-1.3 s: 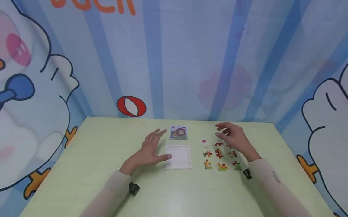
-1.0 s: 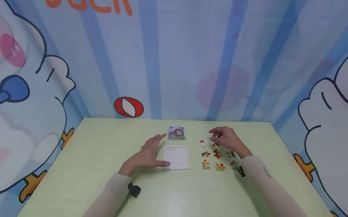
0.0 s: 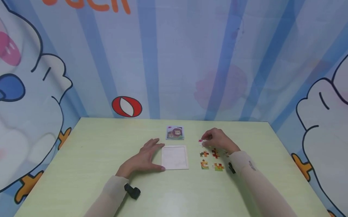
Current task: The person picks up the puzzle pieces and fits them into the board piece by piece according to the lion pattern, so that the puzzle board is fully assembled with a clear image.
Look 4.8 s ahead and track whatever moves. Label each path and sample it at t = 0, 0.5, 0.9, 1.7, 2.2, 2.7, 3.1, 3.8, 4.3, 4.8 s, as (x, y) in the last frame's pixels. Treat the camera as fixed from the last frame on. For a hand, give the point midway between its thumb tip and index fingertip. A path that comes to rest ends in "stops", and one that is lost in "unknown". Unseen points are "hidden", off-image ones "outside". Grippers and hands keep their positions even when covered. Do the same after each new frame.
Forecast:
white puzzle piece with pink spot: (202, 142) (202, 141) (200, 143) (181, 146) (175, 149) (173, 150) (172, 150) (167, 151) stops
right hand: (199, 139) (200, 138) (199, 138) (181, 140) (175, 143) (173, 144) (172, 144) (168, 144) stops

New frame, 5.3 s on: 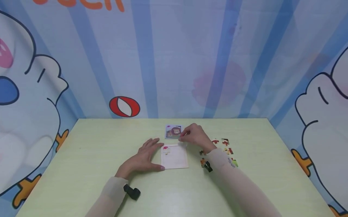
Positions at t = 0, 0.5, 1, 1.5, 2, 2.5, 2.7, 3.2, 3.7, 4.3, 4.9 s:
white puzzle piece with red mane arc: (215, 141) (215, 141) (214, 142) (212, 141) (205, 141) (193, 140) (189, 142) (181, 147) (175, 150) stops
right hand: (179, 137) (203, 133) (210, 138) (209, 137) (202, 135) (192, 136) (188, 137) (180, 141) (174, 143) stops

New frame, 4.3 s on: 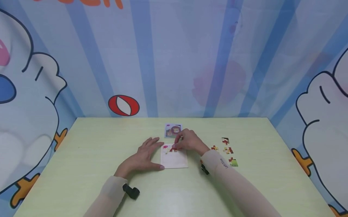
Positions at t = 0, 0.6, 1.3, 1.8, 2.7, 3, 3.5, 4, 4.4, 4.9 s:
puzzle piece with dark green corner: (225, 141) (225, 141) (225, 141) (225, 141) (225, 139) (221, 137) (207, 136) (194, 140) (183, 148) (180, 148)
right hand: (174, 143) (175, 143) (198, 131) (216, 133) (219, 137) (216, 132) (204, 131) (192, 136) (181, 141) (178, 143)

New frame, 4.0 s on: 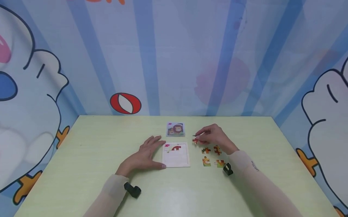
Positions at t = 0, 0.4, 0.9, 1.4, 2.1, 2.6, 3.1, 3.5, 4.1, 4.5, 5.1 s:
puzzle piece with dark green corner: (196, 139) (185, 146) stops
green and orange puzzle piece: (206, 151) (206, 151) (206, 151) (206, 151) (206, 151) (206, 151) (205, 150) (205, 148) (194, 147) (182, 149) (170, 154)
right hand: (194, 134) (183, 140) (180, 141) (181, 142) (187, 138) (202, 139) (203, 147) (204, 146) (194, 142) (181, 144) (171, 147)

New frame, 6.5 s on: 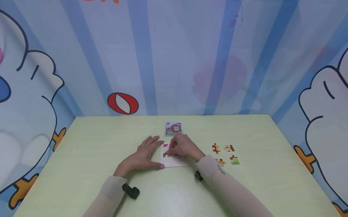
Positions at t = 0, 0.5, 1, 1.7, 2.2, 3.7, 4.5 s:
red and orange puzzle piece: (216, 148) (216, 148) (216, 148) (216, 148) (216, 148) (212, 139) (191, 140)
right hand: (169, 149) (169, 147) (189, 141) (212, 141) (212, 144) (208, 133) (189, 135)

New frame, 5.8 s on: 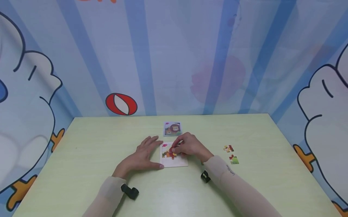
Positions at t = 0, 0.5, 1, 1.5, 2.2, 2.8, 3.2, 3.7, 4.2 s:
right hand: (172, 147) (172, 147) (173, 147) (173, 146) (186, 138) (208, 136) (220, 140) (224, 145) (224, 145)

